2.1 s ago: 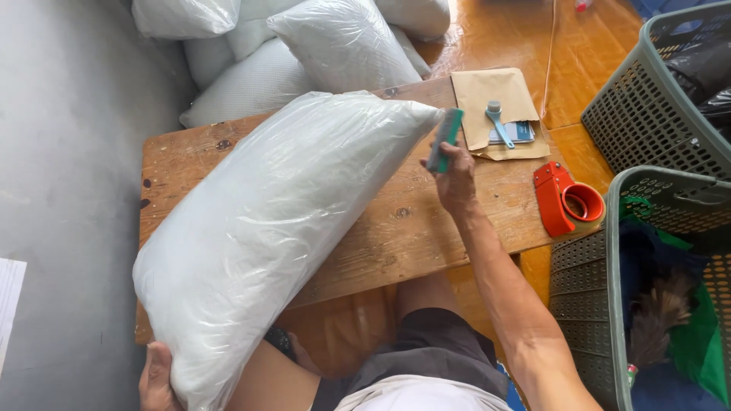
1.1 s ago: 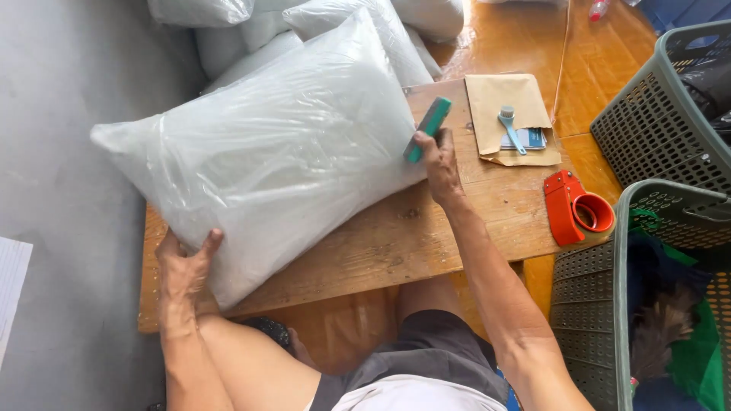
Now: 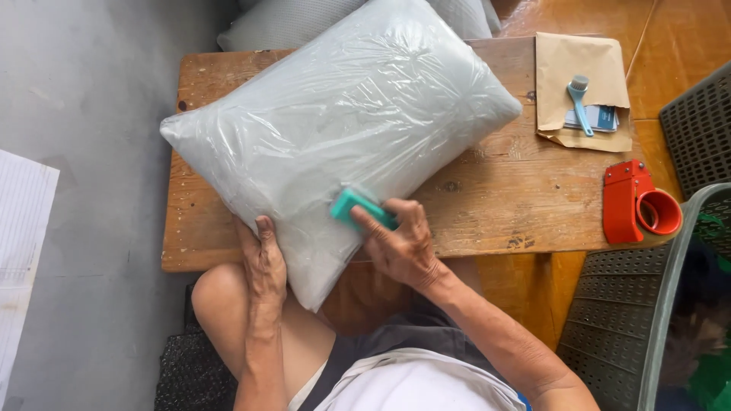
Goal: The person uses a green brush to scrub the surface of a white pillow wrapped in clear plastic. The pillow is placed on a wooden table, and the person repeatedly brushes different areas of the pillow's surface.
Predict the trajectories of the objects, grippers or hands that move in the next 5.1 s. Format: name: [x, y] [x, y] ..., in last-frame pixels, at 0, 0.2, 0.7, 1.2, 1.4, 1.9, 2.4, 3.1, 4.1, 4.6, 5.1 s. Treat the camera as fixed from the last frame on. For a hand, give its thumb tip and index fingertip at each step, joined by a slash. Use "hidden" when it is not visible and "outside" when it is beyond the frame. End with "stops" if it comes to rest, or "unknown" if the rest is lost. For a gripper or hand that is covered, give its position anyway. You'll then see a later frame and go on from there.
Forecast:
white pillow wrapped in clear plastic: [340, 131] [338, 136] [342, 139] [336, 133] [331, 138] [337, 142] [333, 150] [335, 153] [346, 144] [336, 158] [333, 162]
green scrub brush: [361, 211] [448, 160] [427, 158] [349, 226] [468, 109] [334, 177] [428, 94] [403, 66] [273, 139] [353, 49] [364, 29]
left hand: [260, 207]/[232, 192] [258, 199]/[238, 189] [299, 232]/[276, 207] [329, 268]/[286, 217] [330, 270]/[281, 215] [333, 258]/[274, 216] [306, 213]/[229, 194] [321, 235]/[251, 200] [285, 186]/[197, 180] [298, 203]/[209, 185] [285, 198]/[219, 187]
right hand: [369, 230]/[357, 210] [430, 182]/[455, 151] [417, 173]/[431, 155] [362, 235]/[342, 223] [453, 126]/[469, 93] [352, 192]/[321, 176] [416, 117]/[414, 77] [392, 93]/[383, 51] [291, 169]/[260, 141] [347, 75]/[334, 44] [349, 50]/[343, 27]

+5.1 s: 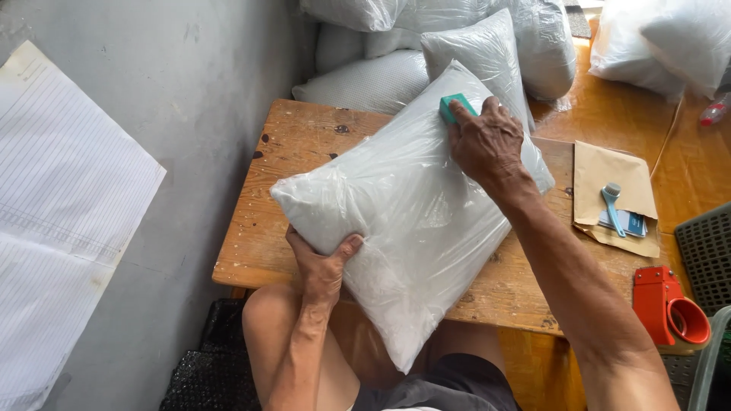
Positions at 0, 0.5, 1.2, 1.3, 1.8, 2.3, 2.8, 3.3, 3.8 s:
white pillow wrapped in clear plastic: [413, 211] [416, 213] [428, 209] [436, 206] [430, 212] [420, 210] [422, 210] [422, 202] [425, 197]
green scrub brush: [459, 113] [458, 112] [431, 93] [366, 112] [453, 95] [476, 113] [483, 139] [442, 201] [424, 287]
left hand: [368, 233]/[306, 213] [371, 247]/[320, 216] [371, 253]/[322, 220] [374, 253]/[324, 221] [369, 251]/[321, 217] [372, 246]/[321, 212] [368, 236]/[323, 210] [364, 230]/[315, 205] [361, 248]/[306, 232]
right hand: [444, 126]/[441, 108] [450, 126]/[447, 109] [411, 98]/[417, 84] [375, 130]/[363, 113] [452, 118]/[445, 81] [476, 124]/[471, 100] [479, 159]/[469, 133] [450, 220]/[431, 197] [438, 292]/[423, 278]

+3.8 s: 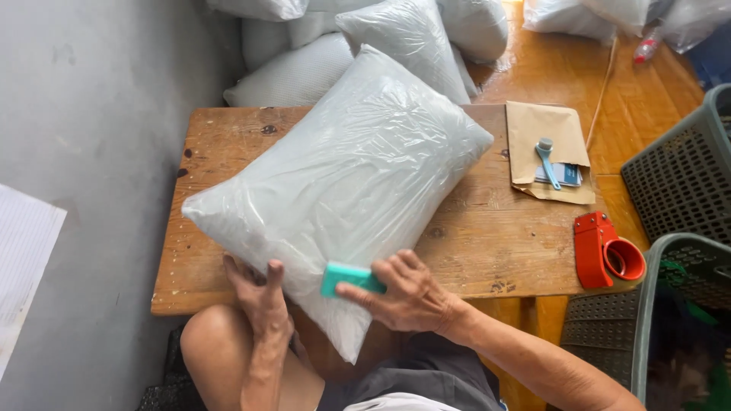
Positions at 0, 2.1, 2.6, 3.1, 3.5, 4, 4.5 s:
white pillow wrapped in clear plastic: [345, 188] hidden hidden [313, 208] [300, 245] [334, 219] [381, 172]
green scrub brush: [352, 281] [431, 170] [399, 235] [480, 196] [405, 383] [446, 305] [384, 293]
right hand: [369, 282]/[347, 272] [428, 191]/[424, 163] [400, 248]/[388, 236] [480, 212]/[479, 198] [420, 406]/[399, 364] [446, 319]/[442, 288] [377, 304]/[383, 285]

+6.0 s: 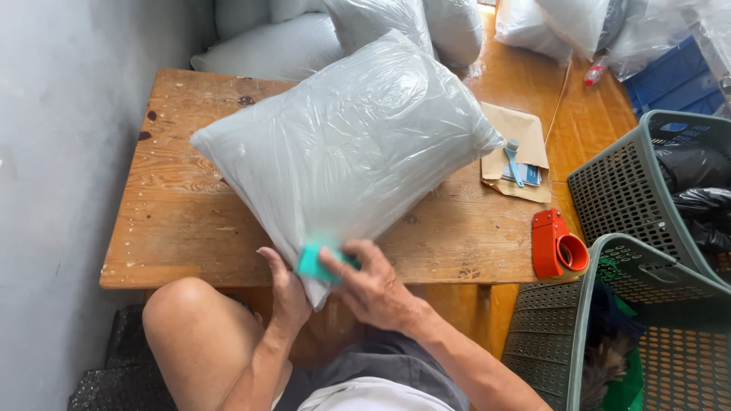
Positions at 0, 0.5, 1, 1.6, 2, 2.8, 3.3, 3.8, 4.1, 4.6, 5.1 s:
white pillow wrapped in clear plastic: [348, 154] [351, 164] [353, 160] [359, 155] [358, 169] [362, 169] [358, 167] [357, 170] [360, 173] [363, 168] [360, 165]
green scrub brush: [326, 264] [411, 143] [373, 181] [322, 282] [383, 136] [314, 199] [347, 129] [359, 108] [272, 202] [257, 206] [272, 172]
left hand: [268, 248]/[290, 220] [300, 249]/[291, 229] [285, 221]/[274, 205] [282, 228]/[282, 229] [306, 234]/[298, 209] [347, 250]/[317, 213] [347, 252]/[320, 215] [345, 258]/[323, 220] [352, 251]/[334, 214] [350, 252]/[335, 218] [343, 248]/[332, 221]
right hand: [332, 286]/[323, 255] [409, 156]/[424, 123] [378, 195]/[377, 167] [334, 294]/[313, 272] [382, 152]/[387, 120] [319, 220]/[305, 182] [348, 147]/[348, 113] [357, 121]/[358, 98] [287, 215]/[263, 191] [267, 215]/[249, 195] [285, 195]/[265, 159]

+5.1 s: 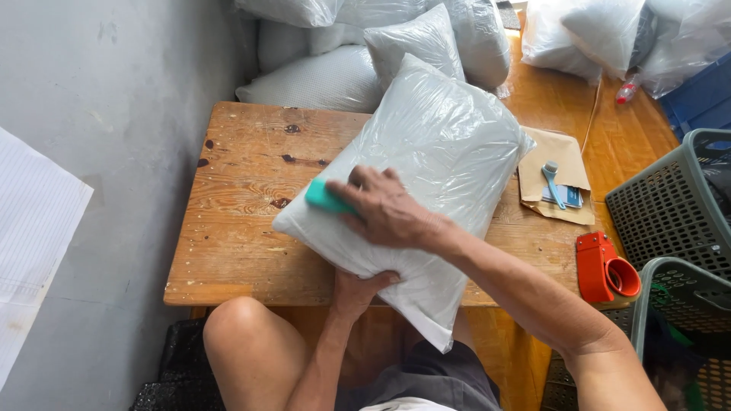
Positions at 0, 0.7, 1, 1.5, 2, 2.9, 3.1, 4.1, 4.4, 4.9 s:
white pillow wrapped in clear plastic: [413, 192] [420, 191] [422, 191] [422, 194] [421, 187] [413, 190] [427, 185] [423, 195] [419, 190] [414, 186]
green scrub brush: [331, 198] [283, 229] [289, 209] [330, 166] [412, 317] [462, 392] [457, 403] [429, 173] [410, 321] [355, 255]
left hand: [397, 271]/[385, 244] [400, 285]/[385, 245] [397, 278]/[382, 244] [310, 280]/[352, 226] [301, 258]/[344, 222] [317, 252]/[290, 240] [393, 247]/[361, 194] [357, 254]/[366, 241] [352, 254]/[357, 239] [344, 259]/[359, 248]
right hand: [343, 219]/[325, 185] [291, 238]/[286, 230] [309, 216]/[281, 193] [346, 181]/[338, 164] [441, 313]/[411, 314] [476, 398]/[457, 381] outside/[446, 389] [428, 193]/[437, 163] [433, 324]/[409, 314] [381, 260]/[360, 246]

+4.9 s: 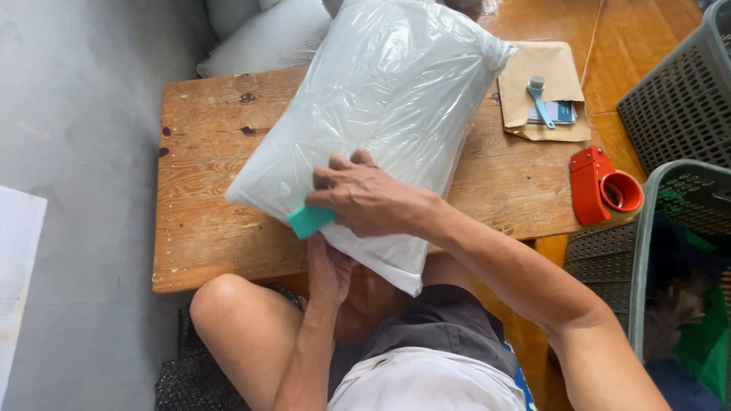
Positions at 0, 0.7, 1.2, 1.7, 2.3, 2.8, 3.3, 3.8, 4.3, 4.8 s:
white pillow wrapped in clear plastic: [371, 131] [370, 124] [379, 130] [378, 126] [392, 121] [400, 117] [393, 114] [391, 111] [381, 111] [375, 114]
green scrub brush: [311, 218] [427, 194] [461, 196] [410, 303] [494, 210] [409, 282] [448, 227] [428, 241] [429, 238] [486, 183]
left hand: [308, 223]/[330, 208] [340, 233]/[374, 220] [348, 236]/[364, 215] [357, 223]/[377, 217] [304, 230]/[303, 235] [396, 253]/[388, 268] [409, 254]/[400, 247] [390, 257]/[383, 250] [374, 263]/[366, 262] [358, 267]/[343, 280]
right hand: [339, 218]/[313, 207] [431, 218]/[430, 180] [466, 219]/[470, 190] [412, 325]/[414, 289] [480, 226]/[499, 208] [411, 297]/[412, 280] [436, 244]/[447, 232] [422, 254]/[422, 243] [421, 246]/[420, 241] [471, 201]/[498, 171]

